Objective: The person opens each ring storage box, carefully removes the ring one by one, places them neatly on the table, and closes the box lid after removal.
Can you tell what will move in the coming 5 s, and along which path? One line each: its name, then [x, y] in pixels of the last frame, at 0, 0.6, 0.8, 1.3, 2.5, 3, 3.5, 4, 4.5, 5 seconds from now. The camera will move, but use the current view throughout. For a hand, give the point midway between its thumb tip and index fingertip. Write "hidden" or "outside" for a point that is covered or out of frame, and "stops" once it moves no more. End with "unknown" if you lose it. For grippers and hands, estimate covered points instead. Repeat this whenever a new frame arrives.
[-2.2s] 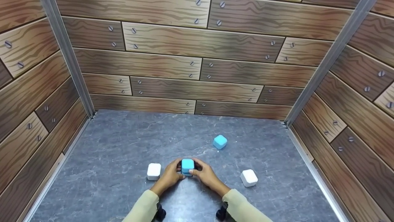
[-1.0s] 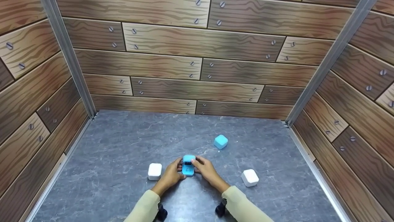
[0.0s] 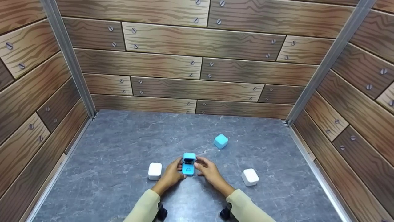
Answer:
small silver ring: [188, 169] [188, 169] [188, 169] [188, 169] [189, 169] [188, 169] [189, 169] [191, 174] [188, 182] [188, 186]
right hand: [202, 162] [197, 168] [196, 169] [195, 170] [195, 169] [195, 169] [195, 168] [197, 173] [195, 181] [196, 185]

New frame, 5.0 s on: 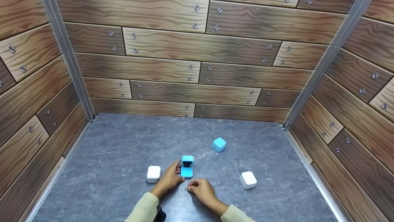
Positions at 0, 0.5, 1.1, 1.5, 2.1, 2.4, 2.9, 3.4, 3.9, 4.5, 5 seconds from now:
right hand: [194, 188] [194, 188] [197, 177] [203, 161] [199, 156] [196, 156] [194, 158] [194, 159] [194, 162] [193, 169] [192, 170]

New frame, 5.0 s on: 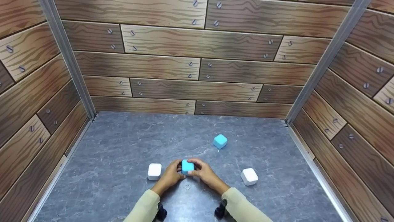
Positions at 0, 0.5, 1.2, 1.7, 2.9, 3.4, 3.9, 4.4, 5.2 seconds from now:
blue ring box: [220, 141] [220, 141] [220, 141] [220, 141] [221, 140] [221, 141] [220, 143] [219, 145] [217, 152]
left hand: [191, 170] [192, 170] [194, 157] [208, 144] [220, 141] [222, 143] [222, 144] [221, 146] [218, 153]
right hand: [193, 168] [194, 167] [202, 158] [219, 148] [228, 144] [229, 144] [228, 145] [227, 147] [225, 154]

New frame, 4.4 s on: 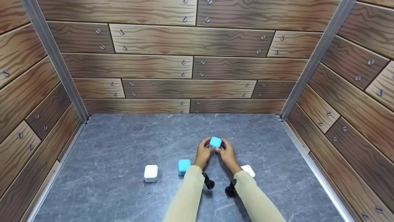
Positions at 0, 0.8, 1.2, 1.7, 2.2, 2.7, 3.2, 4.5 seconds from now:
blue ring box: [215, 143] [213, 150] [212, 155] [213, 160] [215, 163] stops
left hand: [217, 144] [214, 152] [216, 156] [215, 161] [217, 165] stops
right hand: [224, 145] [221, 152] [222, 156] [222, 161] stops

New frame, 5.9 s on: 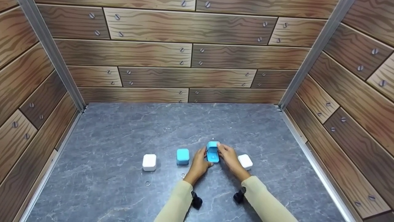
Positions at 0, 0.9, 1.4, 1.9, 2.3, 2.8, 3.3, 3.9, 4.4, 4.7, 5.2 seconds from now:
small silver ring: [213, 157] [213, 157] [213, 157] [214, 157] [215, 156] [216, 160] [217, 167] [216, 173] stops
right hand: [223, 146] [222, 156] [220, 157] [219, 158] [220, 157] [221, 159] [222, 166] [220, 172] [221, 173] [222, 171] [226, 153]

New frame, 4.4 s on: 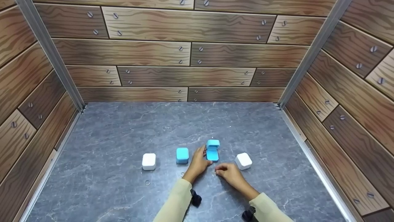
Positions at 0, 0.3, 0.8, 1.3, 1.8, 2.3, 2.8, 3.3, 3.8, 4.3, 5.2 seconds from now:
right hand: [220, 172] [222, 169] [225, 152] [225, 140] [221, 140] [220, 142] [221, 143] [221, 147] [219, 152] [219, 153] [222, 147]

